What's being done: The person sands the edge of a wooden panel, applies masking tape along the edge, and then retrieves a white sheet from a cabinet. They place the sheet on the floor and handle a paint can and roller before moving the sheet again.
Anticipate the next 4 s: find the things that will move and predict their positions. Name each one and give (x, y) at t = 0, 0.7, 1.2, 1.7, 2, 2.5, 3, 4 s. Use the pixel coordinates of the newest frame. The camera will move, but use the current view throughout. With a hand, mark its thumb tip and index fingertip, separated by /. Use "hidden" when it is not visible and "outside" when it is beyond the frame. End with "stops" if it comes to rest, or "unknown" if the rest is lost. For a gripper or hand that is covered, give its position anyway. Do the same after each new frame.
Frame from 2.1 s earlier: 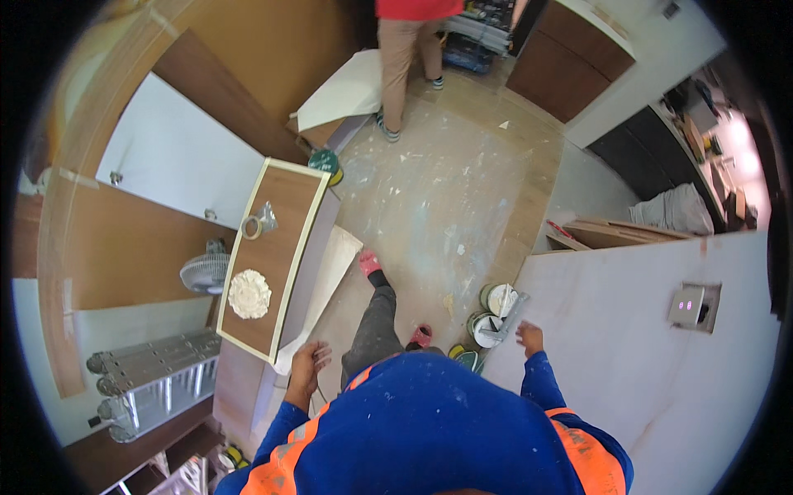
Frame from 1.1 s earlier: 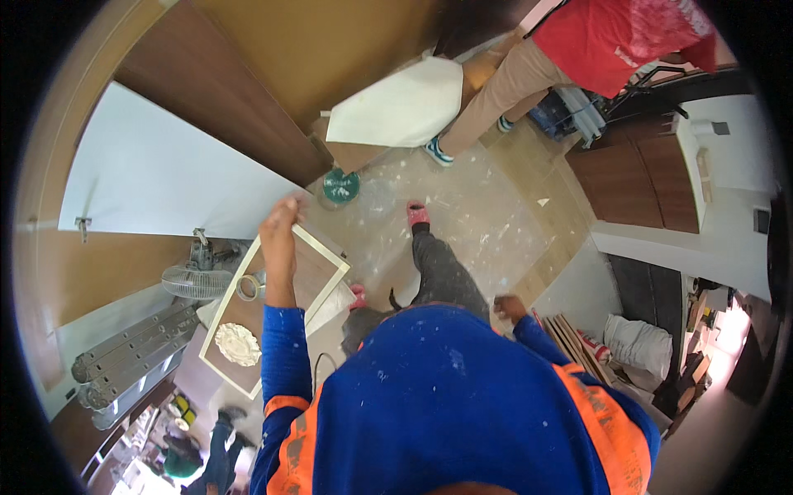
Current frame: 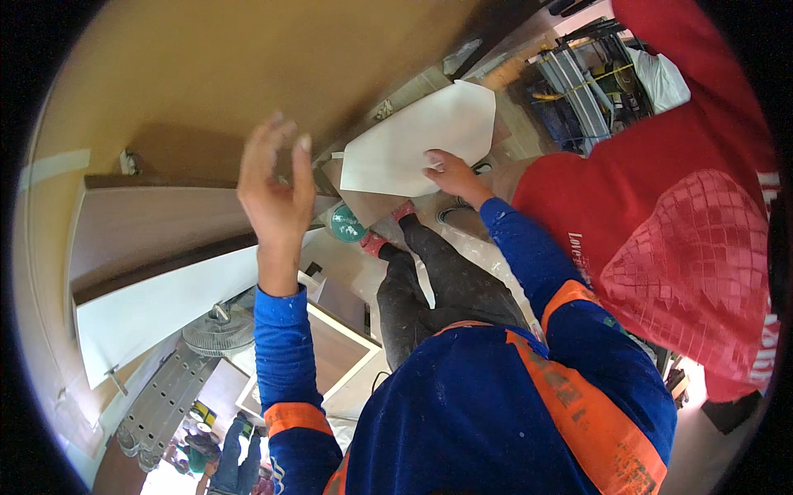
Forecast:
white sheet: (415, 142) (415, 142) (415, 142) (429, 128) (432, 110) (451, 69) (463, 51) (463, 51)
open wooden drawer box: (372, 204) (372, 204) (372, 204) (381, 183) (391, 165) (419, 122) stops
left hand: (306, 130)/(297, 117) (237, 8)/(227, 12) (177, 35)/(162, 41) outside outside outside outside outside
right hand: (425, 176)/(427, 160) (392, 228)/(393, 218) (468, 135)/(486, 136) (468, 93)/(485, 91) (460, 78)/(474, 76) (456, 65)/(474, 58) (451, 159)/(452, 162) (465, 115)/(464, 118)

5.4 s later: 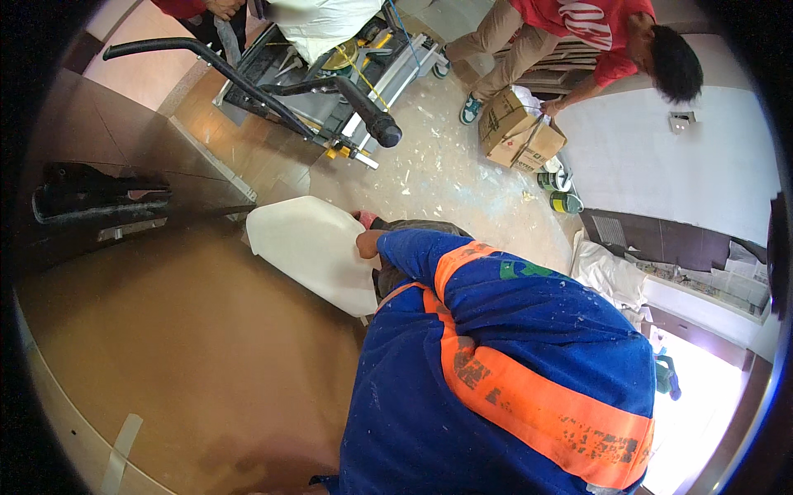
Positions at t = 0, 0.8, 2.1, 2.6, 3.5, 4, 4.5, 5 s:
left hand: (213, 490)/outside outside outside outside (111, 407)/(112, 432) (93, 163)/(85, 175) (143, 111)/(141, 120) (155, 123)/(154, 132)
right hand: (365, 254)/(367, 252) (364, 249)/(367, 244) (301, 152)/(297, 128) (318, 185)/(301, 156) (303, 133)/(306, 132) outside outside outside

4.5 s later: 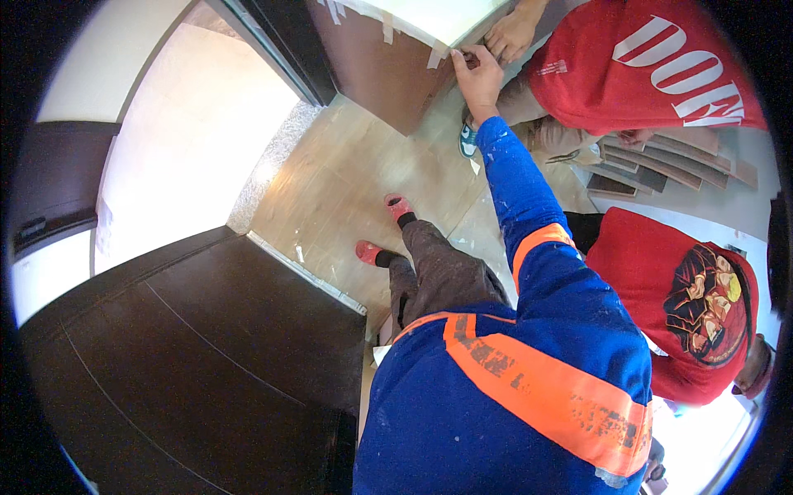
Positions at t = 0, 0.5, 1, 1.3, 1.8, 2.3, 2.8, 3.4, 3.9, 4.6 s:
left hand: (326, 355)/(323, 358) (342, 355)/(345, 363) (274, 321)/(276, 332) (238, 246)/(238, 248) (455, 71)/(461, 62) (490, 69)/(491, 60) (493, 70)/(494, 63) (495, 72)/(498, 67) (494, 74)/(498, 69) (500, 72)/(504, 67)
right hand: (454, 52)/(464, 50) (475, 60)/(479, 56) (487, 83)/(491, 80) (519, 87)/(539, 80) (382, 217)/(390, 206) (398, 318)/(407, 316) (334, 289)/(340, 290) (318, 285)/(324, 288) (320, 283)/(325, 285) (325, 276)/(330, 277)

